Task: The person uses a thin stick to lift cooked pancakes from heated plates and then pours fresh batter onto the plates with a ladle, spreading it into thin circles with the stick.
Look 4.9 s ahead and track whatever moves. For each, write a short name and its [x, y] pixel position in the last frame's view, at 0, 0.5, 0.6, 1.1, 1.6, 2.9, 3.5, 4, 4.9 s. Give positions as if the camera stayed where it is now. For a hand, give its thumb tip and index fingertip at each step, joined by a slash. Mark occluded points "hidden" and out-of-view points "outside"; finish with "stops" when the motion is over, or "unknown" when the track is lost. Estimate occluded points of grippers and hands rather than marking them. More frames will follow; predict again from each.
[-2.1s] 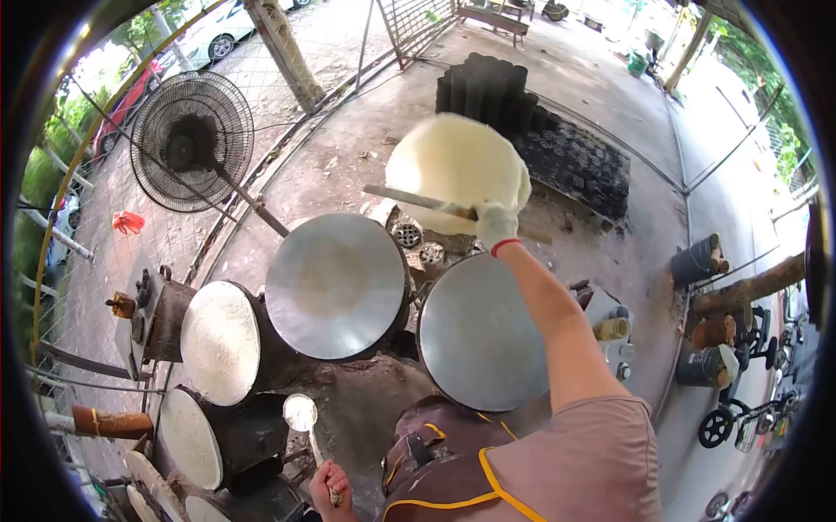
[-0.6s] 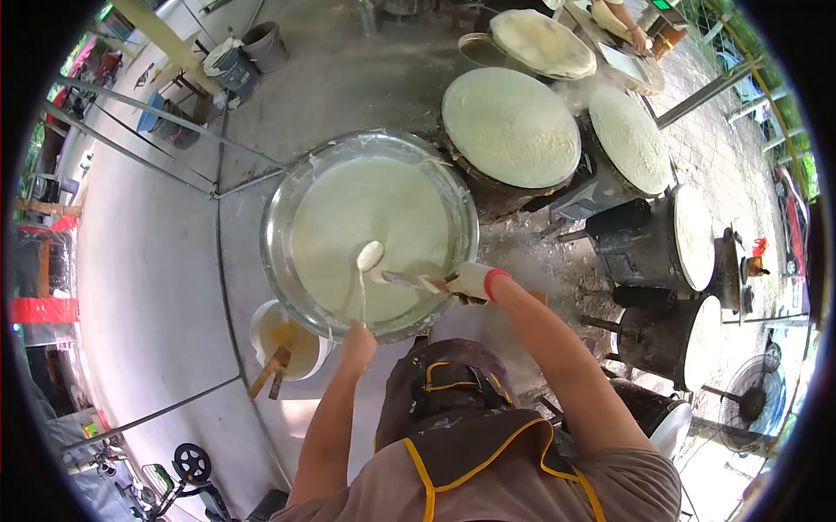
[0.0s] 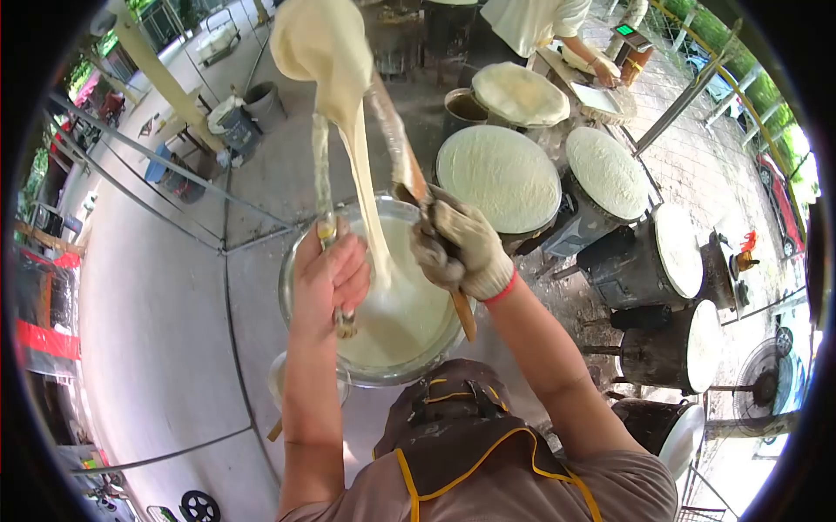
long metal ladle: [323, 170] [410, 315] [452, 340] [629, 477] outside [642, 518] [647, 508] [651, 507] [662, 489]
thin flat wooden stick: [415, 189] [488, 313] [516, 340] [585, 517] outside outside outside outside outside
left hand: [349, 236]/[344, 241] [407, 356]/[399, 357] [445, 377]/[438, 380] [609, 488]/[607, 489] outside [645, 501]/[648, 502] [655, 484]/[657, 490] [644, 498]/[645, 495] [645, 497]/[645, 496]
right hand: [437, 204]/[412, 209] [504, 339]/[491, 327] [525, 364]/[517, 349] outside outside outside outside outside outside

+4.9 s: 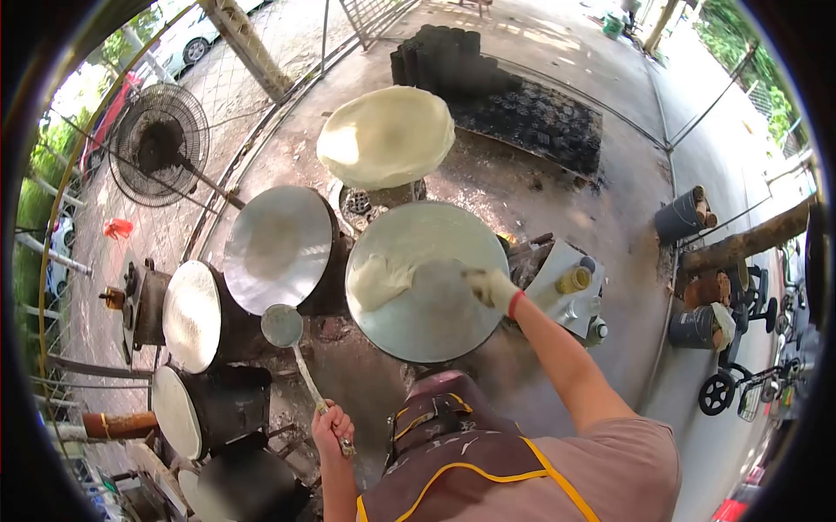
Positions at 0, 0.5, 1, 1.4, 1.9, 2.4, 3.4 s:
long metal ladle: [303, 372] [320, 392] [340, 414] [324, 425] [262, 441] [262, 446] [391, 458]
thin flat wooden stick: [460, 274] [466, 260] [456, 319] [467, 350] [382, 382] [376, 393] [485, 372]
left hand: [332, 409]/[330, 403] [345, 424]/[344, 418] [363, 448]/[363, 441] [335, 455]/[339, 449] [269, 471]/[273, 466] [267, 474]/[270, 471] [401, 494]/[404, 488]
right hand: [457, 283]/[458, 290] [469, 262]/[469, 269] [479, 324]/[472, 317] [478, 355]/[478, 360] [371, 392]/[375, 388] [375, 386]/[374, 383] [488, 390]/[488, 386]

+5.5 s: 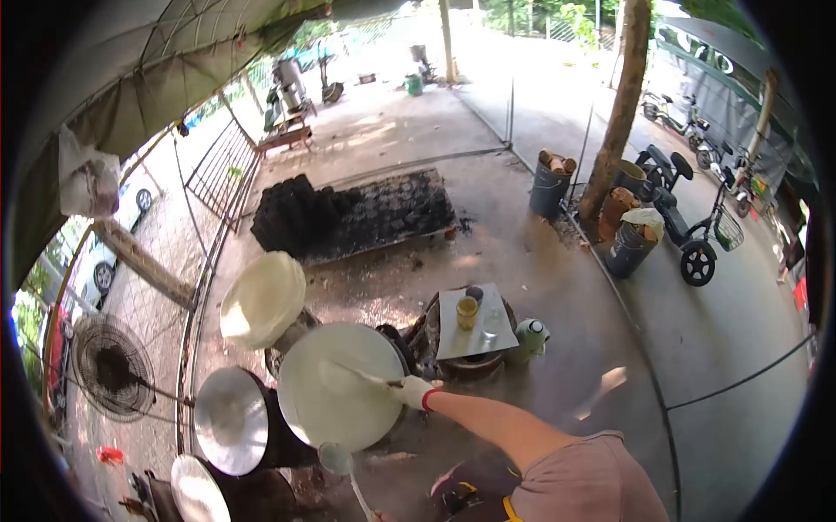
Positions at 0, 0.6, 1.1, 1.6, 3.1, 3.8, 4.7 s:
long metal ladle: [355, 488] [345, 496] [340, 449] [310, 480] [199, 410] [190, 424] [181, 452]
thin flat wooden stick: [385, 382] [380, 381] [380, 436] [390, 427] [243, 414] [243, 424] [223, 422]
left hand: [376, 516]/[380, 518] [370, 514]/[369, 516] [365, 465]/[365, 468] [325, 498]/[325, 497] [204, 436]/[201, 432] [189, 452]/[185, 438] [191, 478]/[189, 472]
right hand: [387, 395]/[386, 388] [379, 388]/[381, 390] [397, 440]/[394, 439] [394, 432]/[390, 427] [244, 431]/[253, 424] [236, 426]/[241, 421] [224, 424]/[227, 422]

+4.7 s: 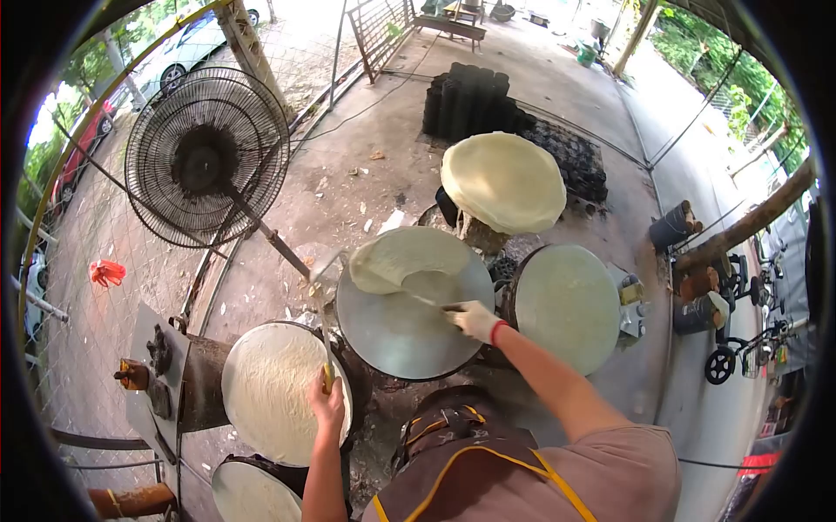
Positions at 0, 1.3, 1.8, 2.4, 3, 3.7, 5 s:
long metal ladle: [325, 333] [340, 447] [376, 462] [363, 486] [327, 520] [375, 519] [404, 478]
thin flat wooden stick: [441, 307] [441, 272] [451, 319] [480, 372] [412, 410] [457, 408] [497, 318]
left hand: [335, 379]/[328, 367] [384, 465]/[376, 457] [417, 479]/[411, 470] [396, 515]/[390, 501] outside outside [440, 507]/[432, 499]
right hand: [450, 312]/[445, 308] [448, 287]/[457, 292] [465, 309]/[473, 313] [481, 390]/[474, 389] [409, 414]/[412, 414] [457, 413]/[455, 413] [491, 326]/[489, 314]

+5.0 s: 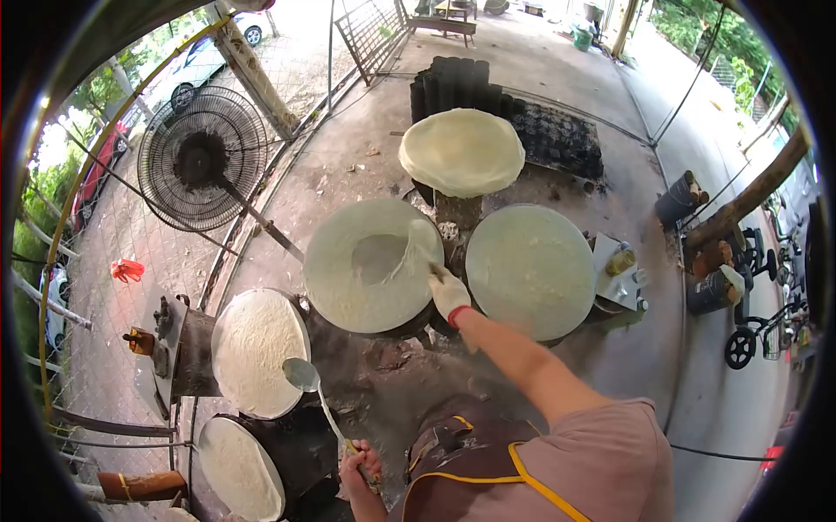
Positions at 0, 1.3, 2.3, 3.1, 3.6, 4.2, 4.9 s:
long metal ladle: [327, 415] [357, 393] [364, 361] [354, 364] [272, 512] outside outside
thin flat wooden stick: [438, 271] [437, 272] [420, 275] [409, 334] [268, 415] [222, 421] [210, 430]
left hand: [361, 454]/[355, 445] [383, 436]/[377, 422] [390, 385]/[387, 390] [374, 397]/[374, 395] [296, 521]/[295, 518] outside outside
right hand: [429, 278]/[432, 269] [432, 275]/[430, 269] [424, 281]/[425, 286] [426, 336]/[419, 329] [286, 434]/[292, 431] [225, 432]/[233, 422] [219, 443]/[223, 437]

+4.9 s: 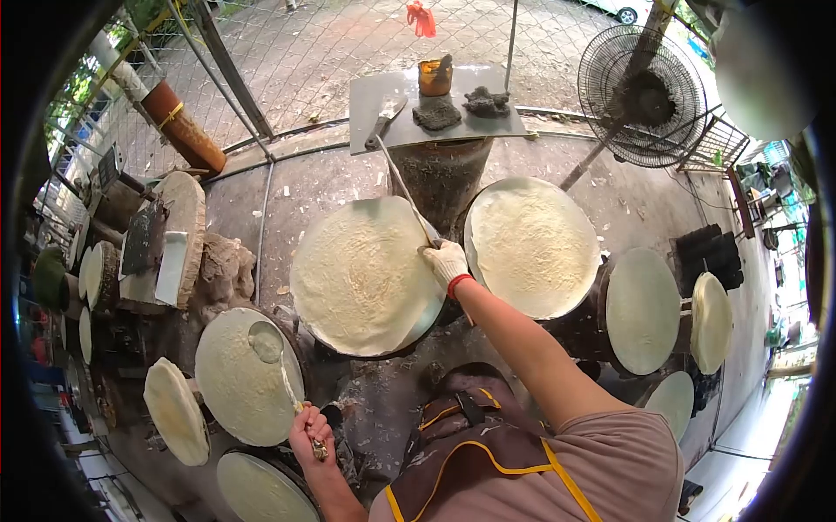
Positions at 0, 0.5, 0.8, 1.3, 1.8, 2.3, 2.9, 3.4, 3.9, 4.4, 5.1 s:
long metal ladle: [287, 385] [320, 353] [366, 315] [399, 314] [536, 338] [594, 349] [582, 410] outside outside outside outside
thin flat wooden stick: [428, 230] [605, 255] [596, 277] [613, 248] [768, 298] [718, 329] [684, 305] [446, 504] outside outside outside
large thin round pancake: [366, 275] [522, 225] [532, 246] [557, 250] [718, 321] stops
large thin round pancake: [532, 248] [537, 249] [540, 250] [546, 251] [724, 324] hidden hidden hidden hidden hidden hidden
left hand: [301, 408]/[306, 403] [324, 373]/[331, 372] [363, 349]/[371, 347] [393, 342]/[390, 352] [528, 361]/[526, 370] [587, 374]/[586, 383] [574, 445]/[585, 440] outside outside outside outside
right hand: [422, 250]/[427, 248] [579, 261]/[576, 259] [588, 272]/[591, 277] [606, 262]/[604, 266] [755, 312]/[752, 309] [721, 335]/[719, 334] [683, 322]/[685, 307] [440, 508]/[429, 504] outside outside outside

